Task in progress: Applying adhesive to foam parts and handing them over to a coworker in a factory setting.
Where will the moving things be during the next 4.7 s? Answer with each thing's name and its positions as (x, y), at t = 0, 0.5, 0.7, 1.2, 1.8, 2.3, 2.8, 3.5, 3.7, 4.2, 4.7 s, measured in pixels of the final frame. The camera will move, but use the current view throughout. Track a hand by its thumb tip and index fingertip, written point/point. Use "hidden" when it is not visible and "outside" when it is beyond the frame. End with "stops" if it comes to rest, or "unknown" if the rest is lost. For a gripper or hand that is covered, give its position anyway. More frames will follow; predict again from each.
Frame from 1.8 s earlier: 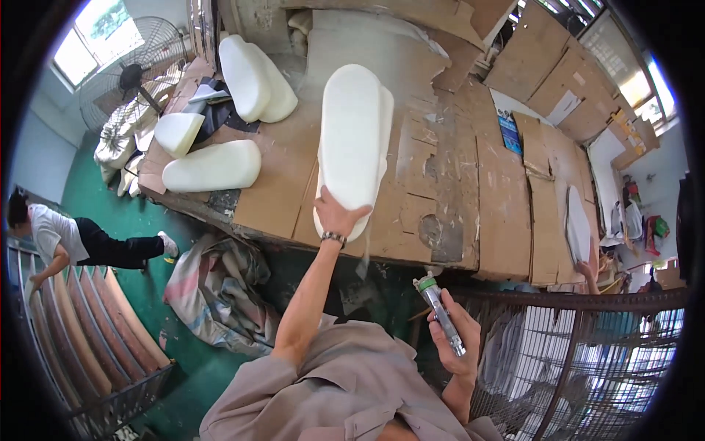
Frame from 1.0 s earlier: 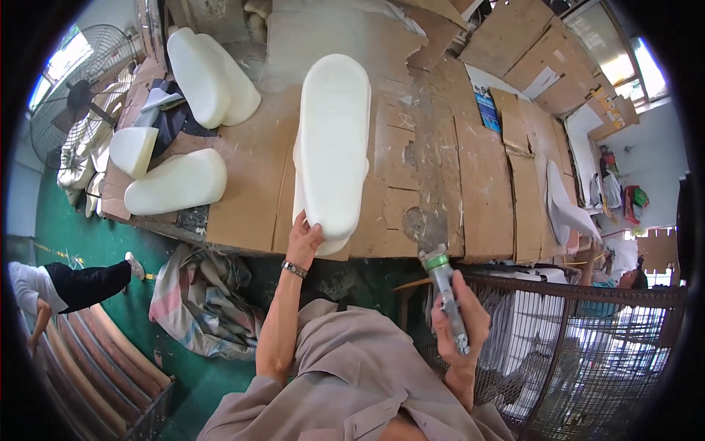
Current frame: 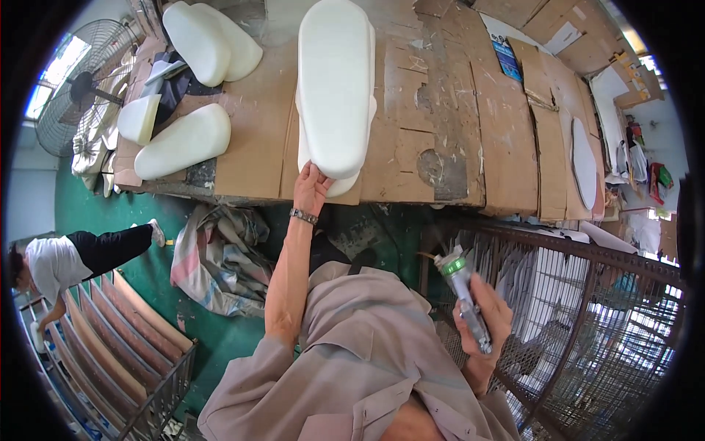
metal spray gun with green collar: (466, 298) (480, 310) (477, 316) (473, 330) (499, 283) (447, 233) (418, 220) (411, 232) (417, 231) (448, 269) (453, 272)
white oblong foam pad: (335, 86) (333, 88) (334, 91) (333, 97) (335, 87) (238, 58) (150, 74) (160, 98) (164, 104) stops
white oblong foam pad: (339, 185) (339, 185) (339, 185) (339, 185) (339, 185) (339, 185) (339, 185) (339, 185) (339, 185) (349, 109) (354, 101)
left hand: (312, 165)/(318, 157) (310, 163)/(317, 155) (310, 162)/(316, 154) (309, 161)/(315, 154) (316, 158)/(318, 147) (255, 127)/(248, 113) (162, 88)/(158, 89) (179, 113)/(184, 117) (271, 151)/(268, 156) (345, 179)/(330, 175) (345, 173)/(325, 168)
right hand: (460, 308)/(475, 273) (472, 319)/(485, 291) (468, 328)/(481, 298) (469, 337)/(481, 309) (487, 293)/(506, 261) (440, 246)/(449, 203) (411, 234)/(414, 194) (406, 245)/(406, 203) (412, 244)/(417, 202) (436, 282)/(452, 242) (443, 283)/(461, 247)

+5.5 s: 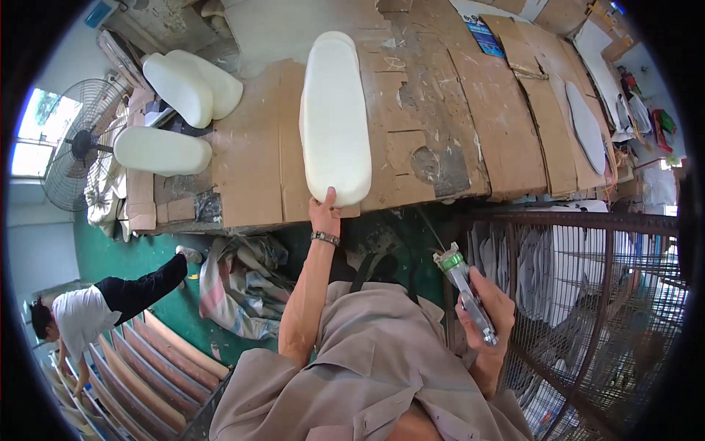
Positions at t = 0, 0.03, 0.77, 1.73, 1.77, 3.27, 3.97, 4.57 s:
metal spray gun with green collar: (467, 293) (470, 296) (487, 321) (498, 327) (499, 324) (351, 227) (412, 267) (453, 298)
white oblong foam pad: (336, 121) (336, 121) (336, 125) (335, 130) (335, 130) (135, 151) stops
white oblong foam pad: (343, 45) (343, 45) (343, 45) (343, 45) (343, 45) (343, 45) (345, 107) (320, 133)
left hand: (330, 187)/(325, 187) (328, 188)/(324, 188) (313, 194)/(317, 188) (307, 194)/(312, 187) (308, 194)/(312, 187) (158, 165)/(161, 163) (342, 167)/(326, 169) (322, 184)/(320, 184)
right hand: (463, 299)/(477, 266) (467, 300)/(481, 267) (482, 332)/(492, 303) (486, 343)/(497, 312) (488, 337)/(501, 306) (352, 240)/(350, 200) (409, 280)/(413, 242) (448, 307)/(456, 275)

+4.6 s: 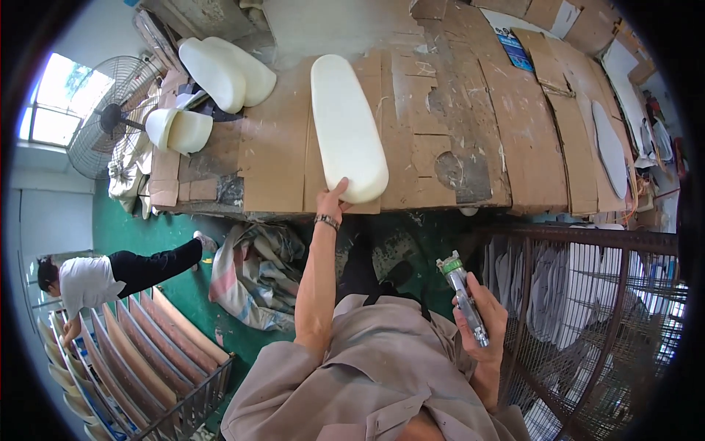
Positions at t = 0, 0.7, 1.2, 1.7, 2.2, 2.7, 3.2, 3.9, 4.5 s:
metal spray gun with green collar: (464, 298) (470, 270) (491, 294) (485, 318) (504, 329) (516, 293) (482, 217) (419, 131) (355, 137)
white oblong foam pad: (348, 129) (341, 122) (349, 130) (352, 140) (352, 145) (345, 131) (328, 120) (252, 143) (203, 148)
left hand: (346, 177)/(344, 179) (337, 189)/(339, 186) (335, 193)/(337, 188) (334, 194)/(337, 186) (333, 194)/(335, 186) (335, 188)/(338, 182) (326, 186)/(324, 173) (277, 216)/(274, 198) (261, 230)/(255, 212)
right hand: (457, 308)/(469, 273) (464, 278)/(475, 242) (480, 300)/(495, 267) (478, 329)/(486, 297) (494, 335)/(504, 306) (499, 293)/(517, 262) (457, 217)/(466, 181) (393, 164)/(403, 146) (288, 152)/(283, 150)

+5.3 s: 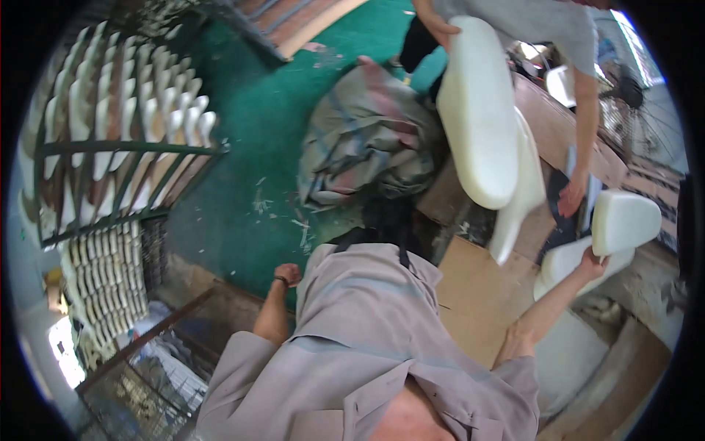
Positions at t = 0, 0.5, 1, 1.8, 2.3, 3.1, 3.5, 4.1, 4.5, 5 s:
white oblong foam pad: (625, 220) (595, 207) stops
striped woven sack: (369, 135) (369, 135) (369, 135) (369, 135) (347, 137) (361, 148) (352, 163) (358, 175) (359, 164) (376, 142)
white contoured foam pad: hidden hidden hidden hidden (350, 150) (350, 150) (350, 150) (350, 150) (350, 150) (373, 153)
left hand: (296, 264)/(299, 264) (296, 185)/(292, 173) (302, 209)/(302, 214) (338, 171)/(349, 179) (314, 95)/(314, 91) (319, 167)/(317, 166) (306, 145)/(298, 141) (317, 129)/(314, 126) (330, 146)/(323, 129) (338, 136)/(330, 120)
right hand: (608, 256)/(607, 247) (596, 247)/(592, 246) (397, 221)/(402, 213) (395, 163)/(394, 176) (365, 95)/(366, 89) (312, 194)/(307, 191) (359, 118)/(362, 116) (345, 195)/(349, 198) (356, 164)/(356, 171) (383, 148)/(382, 153)

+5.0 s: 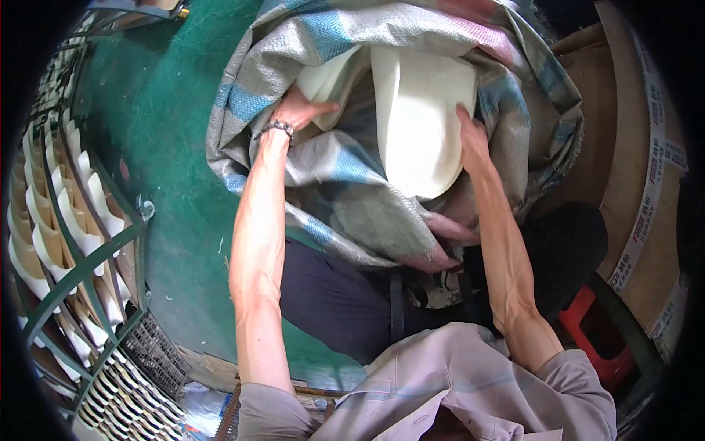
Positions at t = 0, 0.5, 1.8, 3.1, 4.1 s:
white contoured foam pad: (423, 121) (378, 154) hidden (611, 420) hidden
left hand: (336, 106)/(301, 74) (318, 86)/(299, 65) unknown
right hand: (457, 109)/(448, 117) (399, 193)/(403, 173) unknown

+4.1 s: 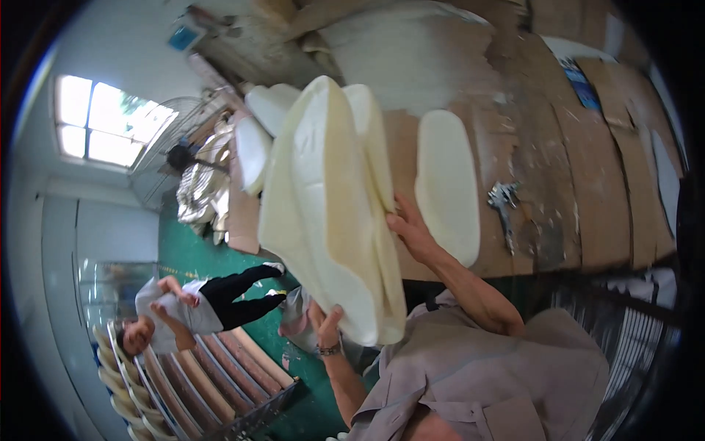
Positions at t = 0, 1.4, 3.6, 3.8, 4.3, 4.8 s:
metal spray gun with green collar: (503, 209) (503, 209) (507, 385) (518, 378) (520, 386) (518, 397)
nested stack of white foam pads: (331, 209) (446, 161) (449, 203) stops
left hand: (337, 310)/(330, 285) (429, 227)/(427, 219) (486, 252)/(443, 219) (485, 252)/(443, 219) (486, 252)/(442, 219) (481, 265)/(433, 239)
right hand: (386, 217)/(385, 190) (467, 169)/(481, 157) (503, 384)/(524, 362) (509, 377)/(533, 356) (514, 386)/(537, 366) (514, 396)/(533, 376)

